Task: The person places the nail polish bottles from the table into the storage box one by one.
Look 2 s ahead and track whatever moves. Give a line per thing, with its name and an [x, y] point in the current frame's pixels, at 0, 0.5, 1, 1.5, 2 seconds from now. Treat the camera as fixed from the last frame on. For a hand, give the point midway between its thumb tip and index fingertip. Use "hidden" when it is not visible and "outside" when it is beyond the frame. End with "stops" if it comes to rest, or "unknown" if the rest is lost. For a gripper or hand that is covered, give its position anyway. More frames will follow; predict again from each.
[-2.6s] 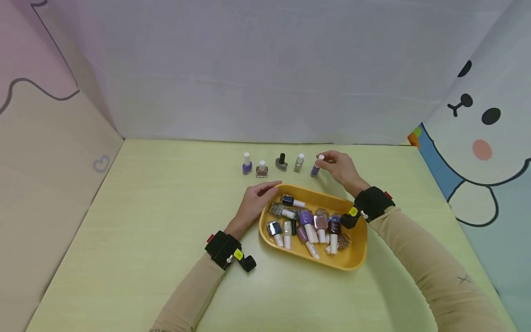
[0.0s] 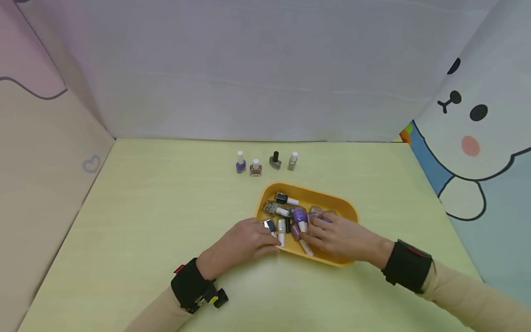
right hand: [311, 239] [310, 240] [310, 239] [298, 199] [301, 148]

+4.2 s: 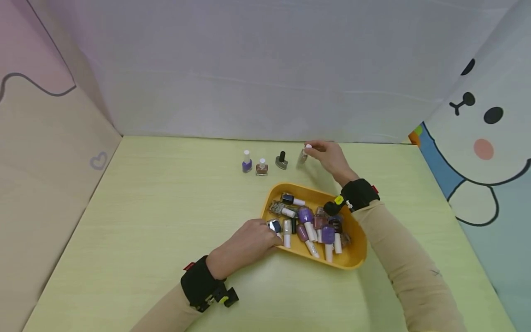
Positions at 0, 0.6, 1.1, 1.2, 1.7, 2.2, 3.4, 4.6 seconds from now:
glitter nail polish bottle with white cap: hidden [312, 155] [315, 179] [315, 184] [312, 205] hidden hidden [310, 209]

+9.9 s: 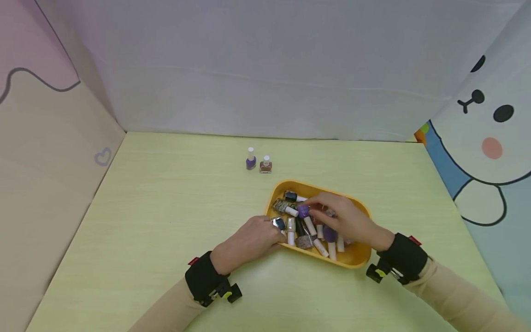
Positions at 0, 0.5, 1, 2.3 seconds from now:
left hand: [283, 247] [283, 247] [282, 247] [256, 143]
right hand: [308, 210] [336, 196] [343, 194] [343, 196]

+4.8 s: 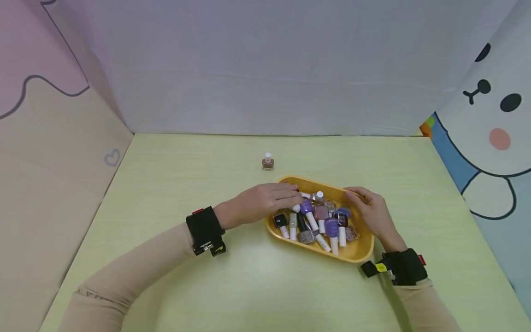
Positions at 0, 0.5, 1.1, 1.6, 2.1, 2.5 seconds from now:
rounded purple nail polish bottle: hidden [286, 201] [284, 207] [283, 211] [282, 216] [281, 220]

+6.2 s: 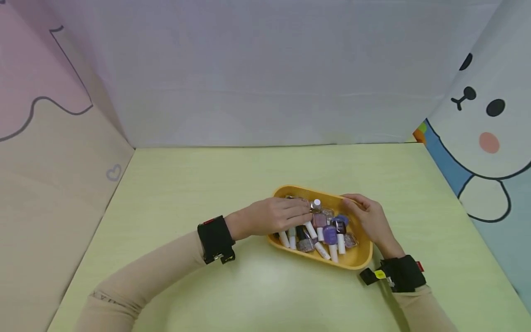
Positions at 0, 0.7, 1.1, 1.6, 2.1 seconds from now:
pinkish brown nail polish bottle: hidden [300, 227] [301, 228] [301, 229] [307, 238]

